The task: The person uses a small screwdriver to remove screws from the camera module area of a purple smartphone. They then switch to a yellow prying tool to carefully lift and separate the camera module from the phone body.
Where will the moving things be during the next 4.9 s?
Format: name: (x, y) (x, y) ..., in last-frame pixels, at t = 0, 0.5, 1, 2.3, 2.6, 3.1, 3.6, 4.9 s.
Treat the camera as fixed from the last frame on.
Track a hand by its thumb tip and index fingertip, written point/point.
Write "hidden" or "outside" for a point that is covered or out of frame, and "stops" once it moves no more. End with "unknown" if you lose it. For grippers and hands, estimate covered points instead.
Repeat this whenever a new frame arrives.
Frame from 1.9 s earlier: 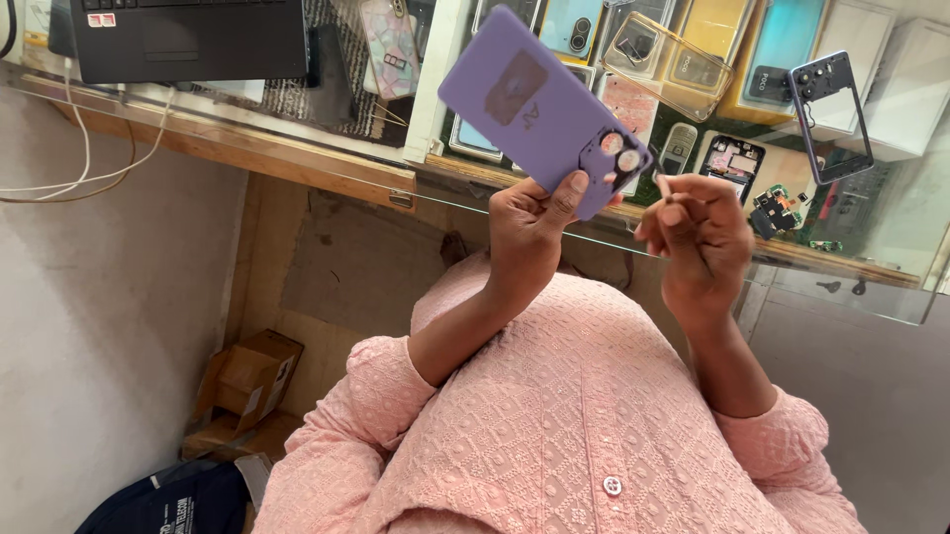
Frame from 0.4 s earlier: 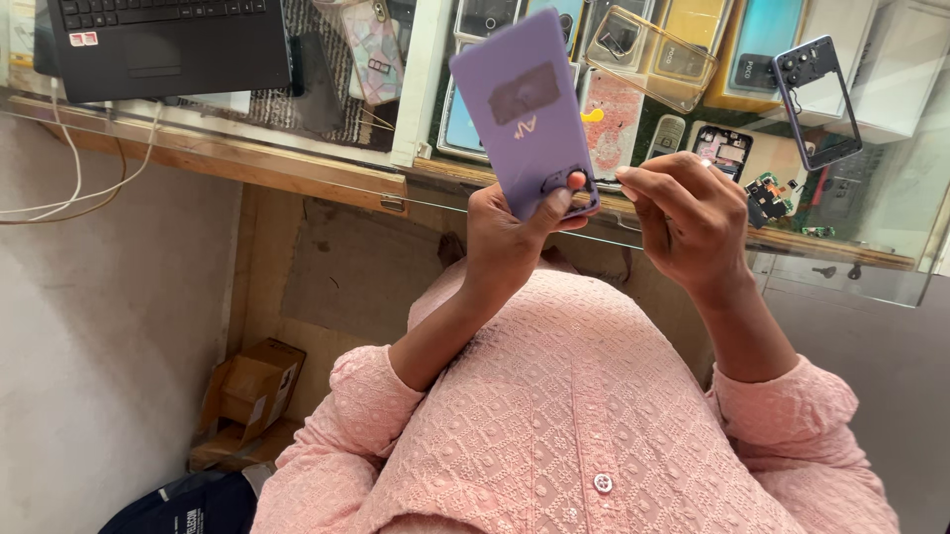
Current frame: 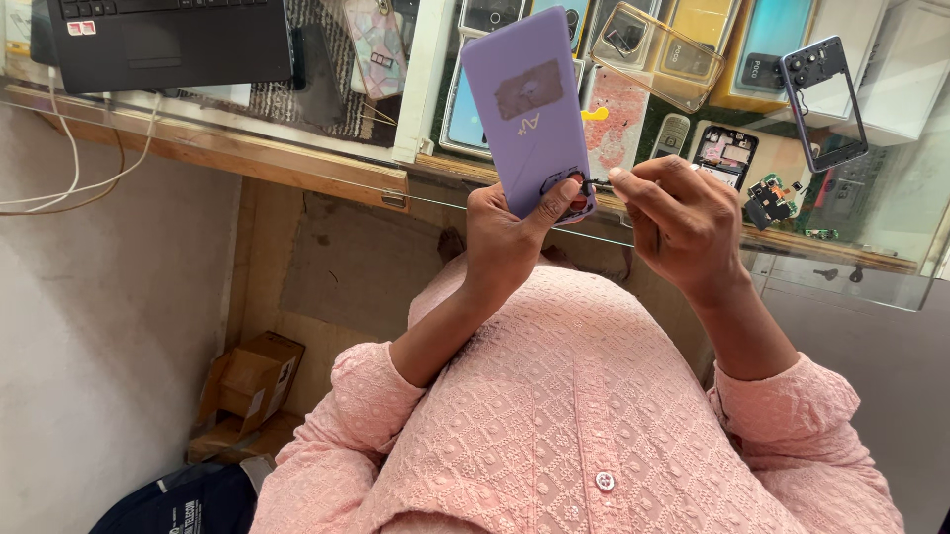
purple phone back cover: (528, 116) (533, 177) (549, 174) (566, 177) (566, 178) (561, 178) stops
metal tweezers: (620, 185) (591, 236) (589, 239) (603, 242) (612, 247) (609, 239) (607, 242) (599, 243)
left hand: (569, 188)/(577, 184) (556, 227)/(562, 226) (566, 226)/(566, 231) stops
right hand: (626, 179)/(613, 176) (595, 240)/(586, 233) (591, 244)/(586, 239) (596, 243)/(597, 235) (593, 248)/(602, 236) (607, 240)/(605, 231) (605, 246)/(609, 240) (593, 245)/(595, 239)

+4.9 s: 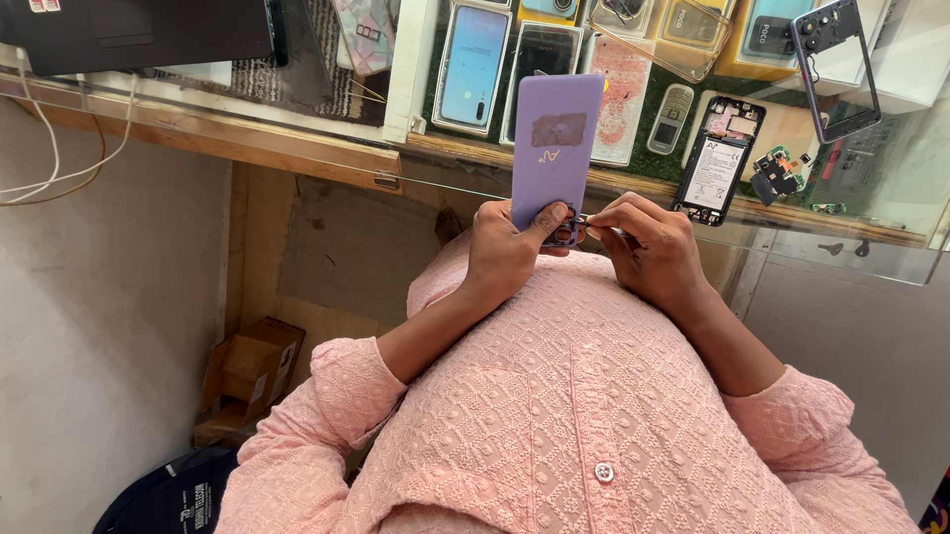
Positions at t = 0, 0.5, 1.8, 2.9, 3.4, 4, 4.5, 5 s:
purple phone back cover: (555, 159) (556, 154) (562, 161) (535, 144) (547, 147) (539, 144) (541, 144) (527, 143)
metal tweezers: (600, 224) (611, 224) (604, 241) (613, 223) (610, 240) (604, 220) (601, 218) (597, 249)
left hand: (564, 207)/(572, 212) (568, 207)/(577, 212) (580, 228)/(578, 219) (572, 209)/(570, 198) (560, 194)/(572, 195) (557, 190)/(568, 192) stops
right hand: (594, 226)/(595, 220) (599, 228)/(603, 216) (585, 248)/(592, 236) (598, 234)/(614, 210) (600, 235)/(599, 247) (601, 224)/(603, 214) (605, 225)/(597, 214) (589, 250)/(596, 247)

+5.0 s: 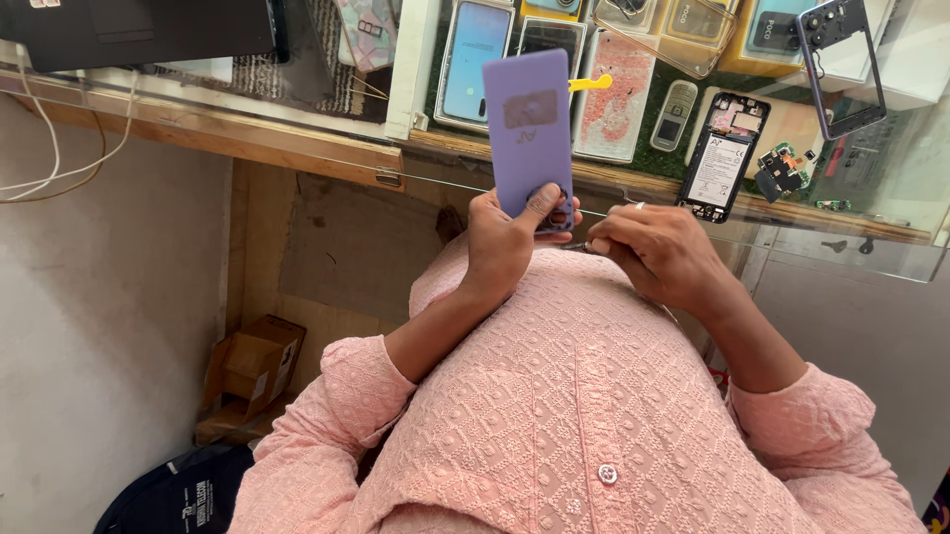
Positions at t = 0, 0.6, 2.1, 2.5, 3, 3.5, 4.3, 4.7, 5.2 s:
purple phone back cover: (530, 139) (528, 137) (490, 96) (488, 92) (486, 91) (487, 104) (496, 104) (503, 96) (511, 85)
metal tweezers: (600, 246) (597, 199) (621, 187) (629, 188) (629, 183) (631, 183) (636, 183) (640, 181) (626, 175)
left hand: (554, 188)/(564, 189) (552, 196)/(567, 192) (575, 158)/(571, 145) (583, 154)/(577, 139) (580, 154)/(576, 138) (584, 156)/(582, 140) (585, 160)/(582, 141) (589, 154)/(590, 136) (590, 158)/(588, 147)
right hand: (591, 247)/(599, 244) (570, 199)/(581, 201) (608, 179)/(615, 163) (614, 168)/(613, 154) (610, 173)/(610, 170) (615, 170)/(613, 162) (611, 175)/(618, 168) (617, 166)/(622, 165) (614, 163)/(609, 179)

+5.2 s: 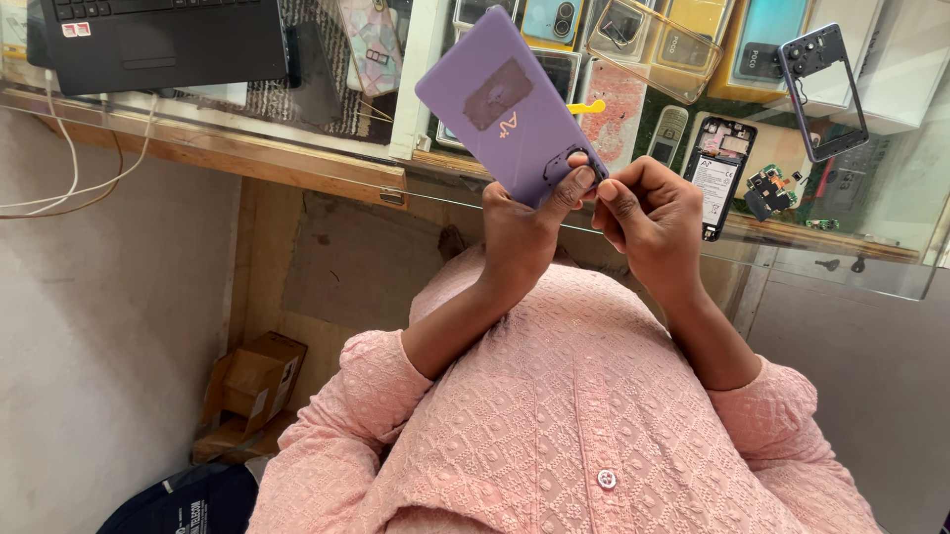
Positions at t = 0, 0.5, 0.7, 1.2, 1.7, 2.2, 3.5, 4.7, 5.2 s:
purple phone back cover: (508, 108) (516, 111) (521, 110) (529, 110) (540, 114) (567, 116) (516, 127) stops
left hand: (583, 176)/(581, 166) (584, 178)/(588, 166) (582, 179)/(590, 167) (585, 177)/(592, 171) (591, 186)/(602, 177) (602, 193)/(609, 181) (587, 186)/(588, 166) (584, 176)/(590, 159) (583, 180)/(587, 169)
right hand: (606, 181)/(601, 196) (617, 185)/(624, 185) (613, 189)/(620, 184) (608, 187)/(619, 180) (622, 195)/(628, 191) (627, 200)/(629, 191) (614, 181)/(614, 184) (612, 181)/(619, 184) (598, 189)/(610, 201)

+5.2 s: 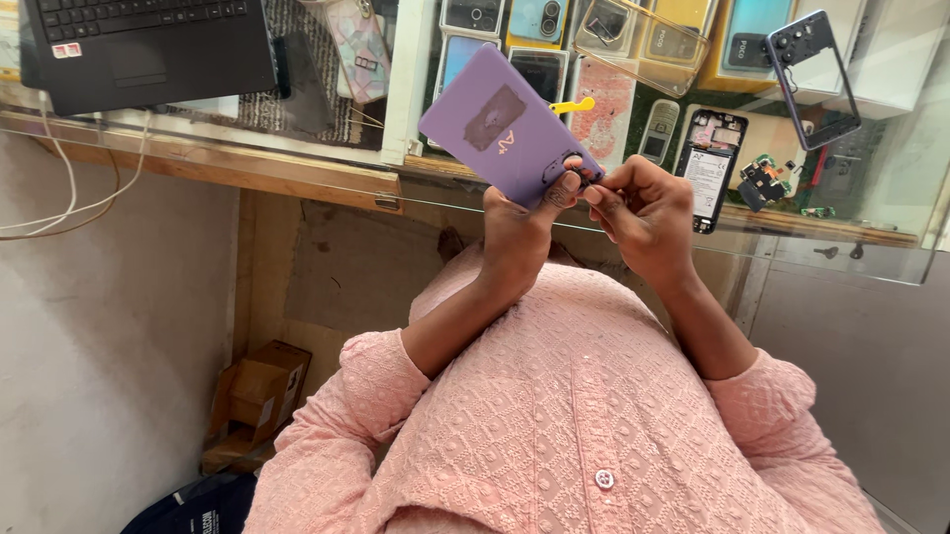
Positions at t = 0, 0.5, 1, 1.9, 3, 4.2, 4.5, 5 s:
purple phone back cover: (508, 129) (497, 120) (461, 106) (438, 96) stops
metal tweezers: (609, 190) (625, 206) (628, 233) (520, 195) (500, 126) (556, 165) stops
yellow-handled prying blade: (567, 107) (567, 107) (567, 107) (567, 107) (615, 84) (590, 181) (585, 187) (586, 191)
left hand: (573, 179)/(577, 167) (561, 178)/(566, 161) (487, 146)/(469, 134) (506, 170)/(523, 173) (491, 140)/(520, 137) (543, 170)/(575, 170) stops
right hand: (589, 187)/(601, 199) (627, 189)/(629, 195) (620, 190)/(620, 192) (528, 145)/(531, 150) (607, 86)/(611, 77) (585, 188)/(585, 196) (581, 193)/(581, 199) (582, 196)/(585, 203)

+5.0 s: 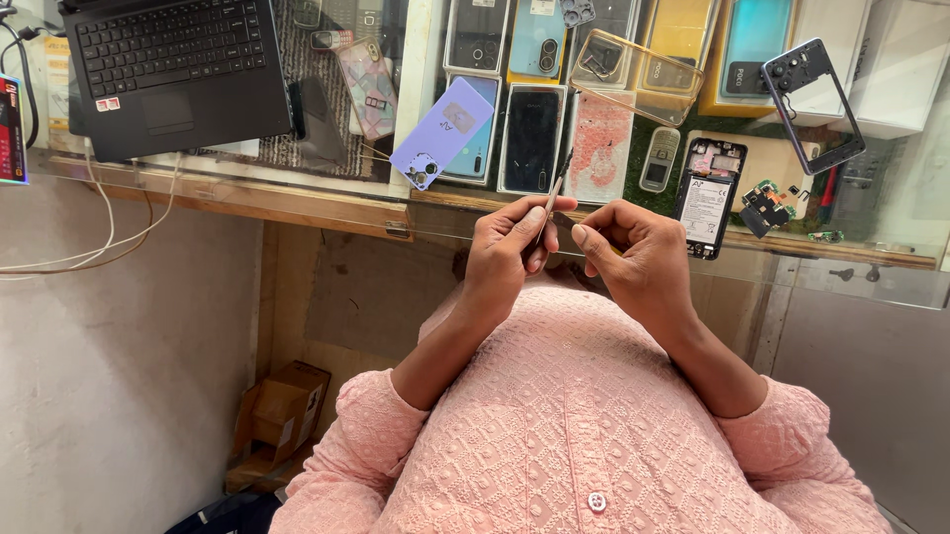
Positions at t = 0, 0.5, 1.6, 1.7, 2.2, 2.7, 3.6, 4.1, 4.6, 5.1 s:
metal tweezers: (551, 202) (569, 205) (591, 210) (589, 209) (576, 219) (576, 231) (574, 248) (570, 277) (549, 253) (556, 251)
yellow-handled prying blade: (576, 228) (580, 228) (612, 201) (605, 202) (595, 206) (607, 205) (614, 219) (642, 228) (674, 239) (622, 228)
left hand: (541, 210)/(571, 203) (558, 221)/(578, 205) (587, 227)/(565, 244) (588, 226)/(566, 240) (575, 235)/(553, 253) (571, 248)/(548, 267) (576, 260)/(557, 283) (554, 289)/(543, 311) (538, 267)/(524, 309) (556, 261)/(546, 286)
right hand: (578, 228)/(581, 234) (580, 227)/(580, 233) (609, 204)/(607, 216) (604, 210)/(601, 220) (593, 210)/(591, 220) (611, 211)/(607, 221) (614, 217)/(611, 217) (757, 156)/(754, 165) (682, 200)/(685, 195) (579, 232)/(579, 228)

